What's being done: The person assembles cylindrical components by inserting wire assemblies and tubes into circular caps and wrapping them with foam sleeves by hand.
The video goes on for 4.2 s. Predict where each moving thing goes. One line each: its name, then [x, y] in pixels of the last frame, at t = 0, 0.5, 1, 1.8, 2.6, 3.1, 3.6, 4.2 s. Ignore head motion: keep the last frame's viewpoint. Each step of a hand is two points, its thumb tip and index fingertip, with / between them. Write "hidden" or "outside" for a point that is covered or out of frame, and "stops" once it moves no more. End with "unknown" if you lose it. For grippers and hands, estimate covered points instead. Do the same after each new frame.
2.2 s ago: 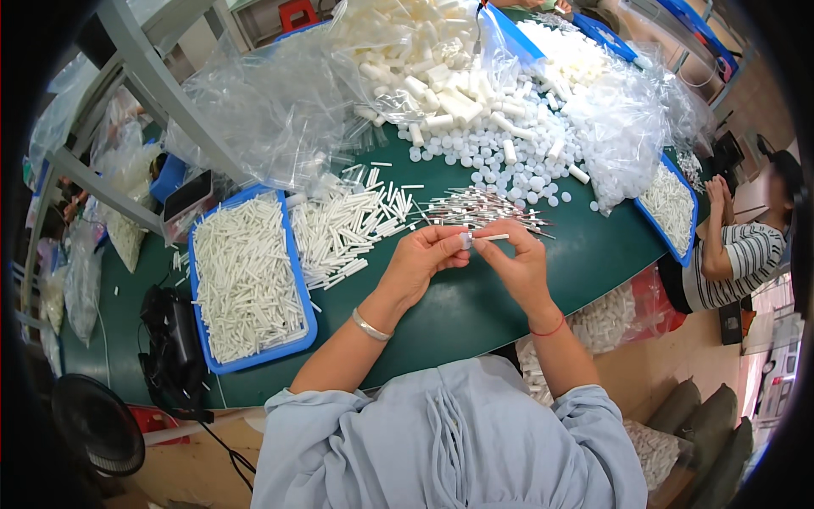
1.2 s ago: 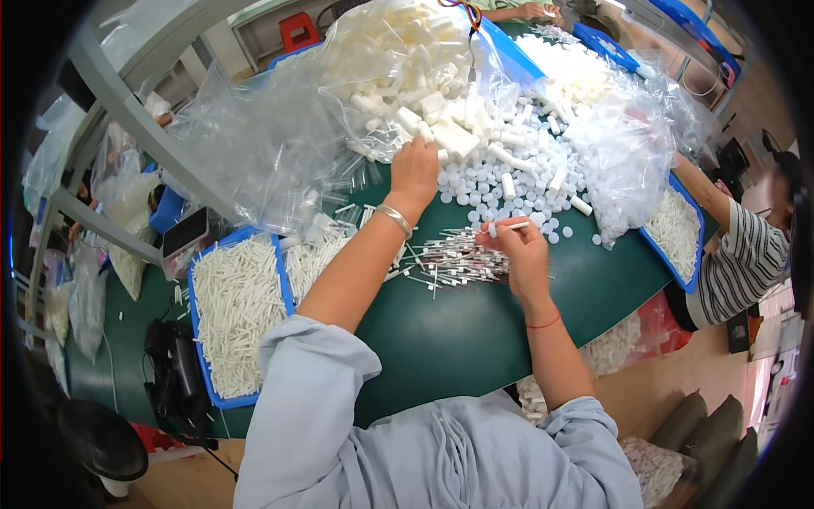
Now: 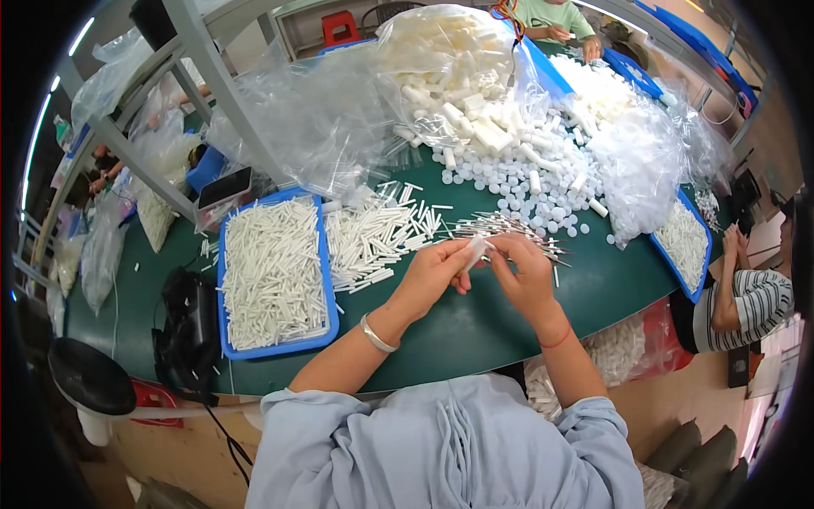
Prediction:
white foam sleeve: [474, 251] [461, 272] [465, 257] [493, 231] [473, 271] [471, 279] [467, 291] [466, 296]
clear plastic cylinder: hidden hidden hidden [462, 237] [473, 271] [471, 279] [467, 291] [466, 298]
left hand: [470, 250]/[481, 246] [454, 269]/[458, 259] [446, 232]/[445, 220] [468, 248]/[472, 224] [479, 270]/[470, 282] [467, 263]/[470, 293] [469, 268]/[472, 295] [461, 261]/[477, 295]
right hand: [493, 253]/[491, 243] [484, 273]/[466, 253] [471, 272]/[468, 252] [495, 244]/[495, 224] [476, 285]/[475, 245] [468, 283]/[449, 259] [480, 274]/[450, 261] [463, 329]/[474, 270]

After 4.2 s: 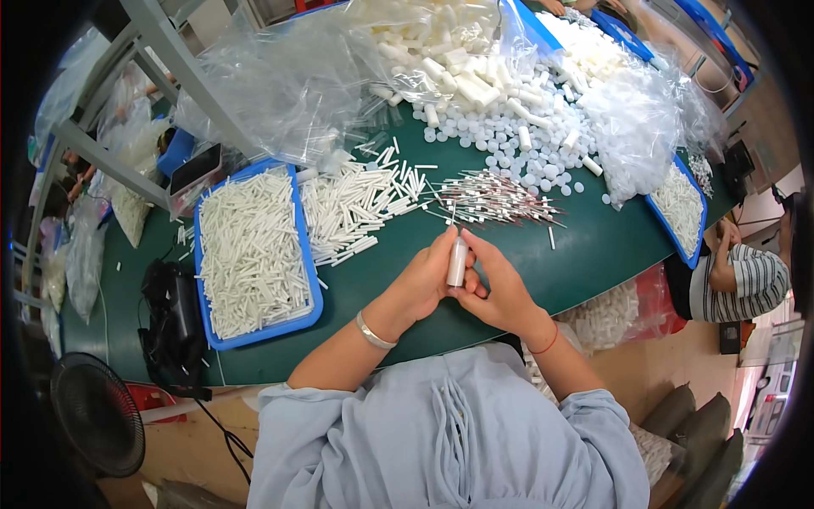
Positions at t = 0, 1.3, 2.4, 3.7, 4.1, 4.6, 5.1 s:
thin white tube: hidden [412, 190] [438, 228] [499, 205] [517, 177] [519, 197] [519, 207]
thin wire assembly: hidden [448, 190] [456, 230] [481, 197] [496, 180] [498, 203] [495, 211]
round translucent cap: hidden hidden hidden hidden [468, 176] [471, 204] [462, 208]
left hand: [449, 225]/[468, 261] [410, 196]/[403, 195] [438, 235]/[440, 229] [434, 148]/[431, 133] [464, 179]/[468, 165] [465, 205]/[473, 189] [457, 212]/[464, 194]
right hand: [455, 298]/[464, 235] [451, 200]/[459, 195] [471, 236]/[469, 232] [479, 203]/[479, 196] [509, 178]/[502, 173] [510, 198]/[502, 195] [504, 212]/[501, 205]

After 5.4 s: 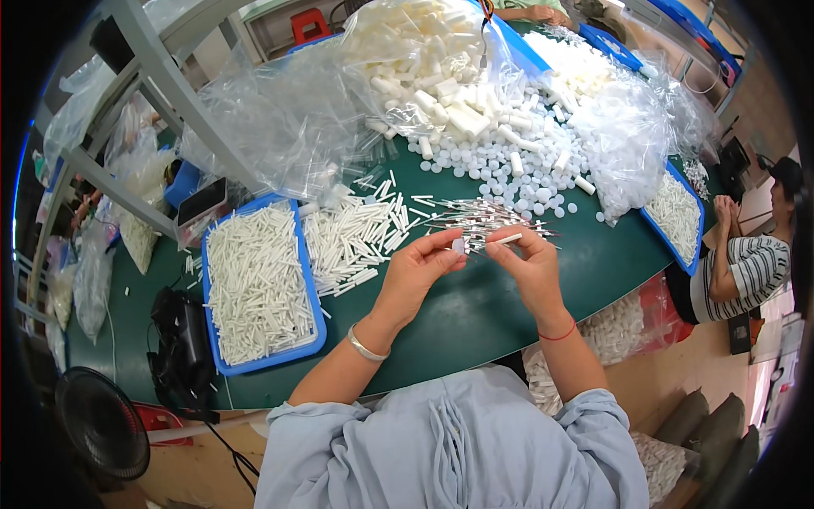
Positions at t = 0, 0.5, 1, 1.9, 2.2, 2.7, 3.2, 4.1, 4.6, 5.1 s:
thin white tube: [507, 239] [494, 243] [523, 198] hidden hidden hidden hidden hidden hidden hidden
thin wire assembly: [483, 246] [475, 247] [505, 200] hidden hidden hidden hidden hidden hidden hidden
round translucent cap: [458, 246] [465, 250] [500, 199] hidden hidden hidden hidden hidden hidden [464, 269]
white foam sleeve: hidden hidden hidden [468, 230] [463, 243] [451, 262] [443, 264] [472, 219] [455, 267] [462, 271]
clear plastic cylinder: hidden hidden hidden hidden hidden hidden hidden [440, 216] [451, 267] [462, 271]
left hand: [453, 252]/[458, 233] [460, 252]/[462, 245] [443, 179]/[434, 175] [460, 230]/[469, 221] [465, 254]/[466, 238] [441, 261]/[448, 251] [441, 258]/[437, 235] [436, 219]/[442, 204] [469, 275]/[460, 262] [455, 252]/[465, 275]
right hand: [491, 246]/[490, 240] [475, 251]/[473, 246] [507, 198]/[503, 197] [484, 224]/[480, 212] [482, 241]/[480, 228] [478, 264]/[470, 253] [448, 274]/[437, 245] [469, 234]/[468, 215] [467, 279]/[460, 253] [460, 288]/[458, 260]

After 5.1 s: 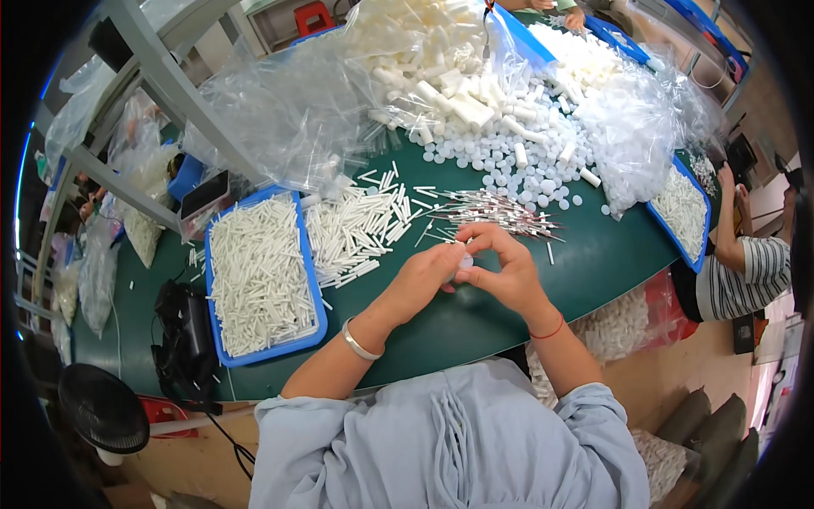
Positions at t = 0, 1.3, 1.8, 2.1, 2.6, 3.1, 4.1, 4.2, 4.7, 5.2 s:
white foam sleeve: [463, 263] [449, 291] [472, 289] [480, 305] [489, 321] [518, 340] hidden hidden hidden hidden
clear plastic cylinder: [463, 263] [449, 291] [472, 289] [480, 305] [489, 321] [518, 340] hidden hidden hidden hidden
thin white tube: hidden hidden hidden hidden hidden hidden hidden hidden [390, 212] [431, 240]
thin wire assembly: hidden hidden hidden hidden hidden hidden hidden hidden [472, 220] [450, 241]
left hand: [456, 244]/[467, 267] [451, 260]/[460, 290] [464, 259]/[487, 284] [475, 283]/[496, 300] [482, 288]/[506, 311] [516, 324]/[524, 338] [388, 250]/[384, 245] [393, 245]/[390, 242] [388, 228]/[391, 214] [429, 244]/[434, 237]
right hand: [461, 281]/[460, 252] [466, 272]/[437, 255] [463, 315]/[485, 255] [467, 329]/[488, 272] [486, 350]/[505, 293] [513, 357]/[531, 315] [581, 343]/[588, 326] [555, 302]/[557, 286] [472, 225]/[472, 219] [466, 248]/[462, 242]

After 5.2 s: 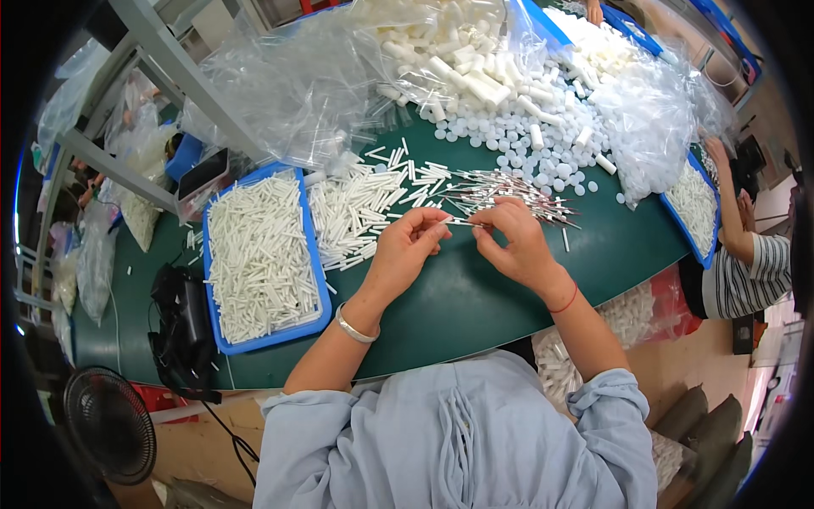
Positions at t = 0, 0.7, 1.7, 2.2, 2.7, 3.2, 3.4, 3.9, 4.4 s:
thin white tube: [444, 221] [459, 240] [567, 184] [558, 197] [538, 220] [543, 210] [541, 215] [526, 227] [519, 219]
thin wire assembly: [464, 223] [468, 243] [548, 194] [532, 196] [514, 215] [518, 211] [516, 216] [506, 226] [499, 219]
round translucent cap: hidden hidden hidden [496, 201] [488, 206] [489, 215] [491, 216] [490, 227] [490, 220]
left hand: [442, 225]/[447, 219] [451, 245]/[452, 237] [503, 161]/[501, 154] [494, 199]/[498, 189] [479, 206]/[487, 195] [482, 216]/[489, 204] [485, 218]/[490, 206] [482, 220]/[489, 220] [487, 217]/[487, 212]
right hand: [481, 231]/[478, 224] [471, 250]/[458, 225] [552, 191]/[554, 186] [540, 199]/[542, 191] [519, 221]/[524, 213] [523, 217]/[527, 205] [523, 219]/[523, 210] [510, 231]/[511, 224] [502, 224]/[503, 222]

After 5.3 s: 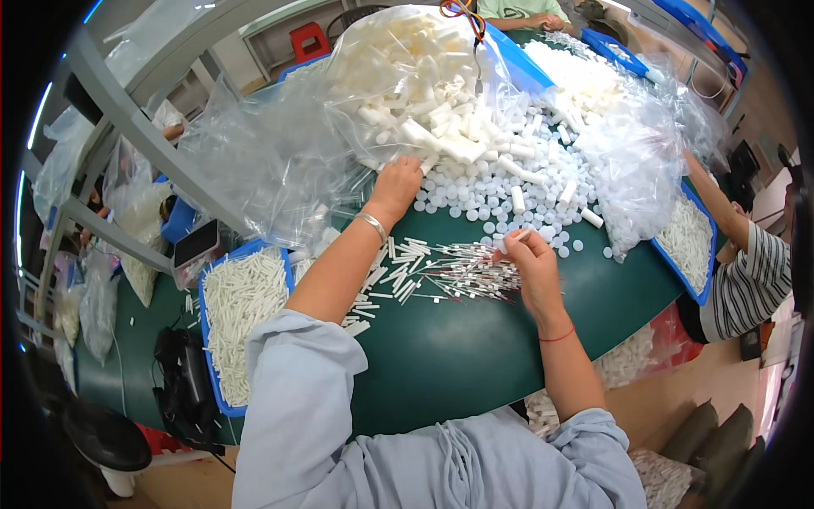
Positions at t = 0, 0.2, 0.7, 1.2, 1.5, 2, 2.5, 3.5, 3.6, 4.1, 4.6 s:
round translucent cap: [502, 244] [498, 248] hidden hidden hidden hidden hidden [476, 333] [472, 332] hidden hidden
white foam sleeve: hidden hidden [455, 271] [446, 314] [442, 320] [446, 280] [461, 256] [471, 336] [469, 335] [458, 353] [451, 363]
clear plastic cylinder: hidden hidden hidden hidden hidden hidden [394, 228] [468, 339] [468, 336] [458, 353] [451, 363]
left hand: [411, 180]/[413, 179] [407, 185]/[409, 181] [457, 278]/[460, 260] [442, 311]/[449, 301] [435, 320]/[431, 290] [384, 222]/[382, 209] [396, 236]/[401, 218] [470, 323]/[474, 339] [464, 323]/[472, 337] [453, 339]/[453, 364] [453, 338]/[461, 363]
right hand: [508, 241]/[507, 242] [506, 239]/[503, 244] [468, 279]/[470, 270] [474, 312]/[470, 302] [456, 327]/[442, 305] [448, 293]/[446, 275] [468, 267]/[463, 254] [473, 351]/[470, 326] [468, 345]/[467, 321] [453, 359]/[430, 336] [460, 356]/[433, 340]

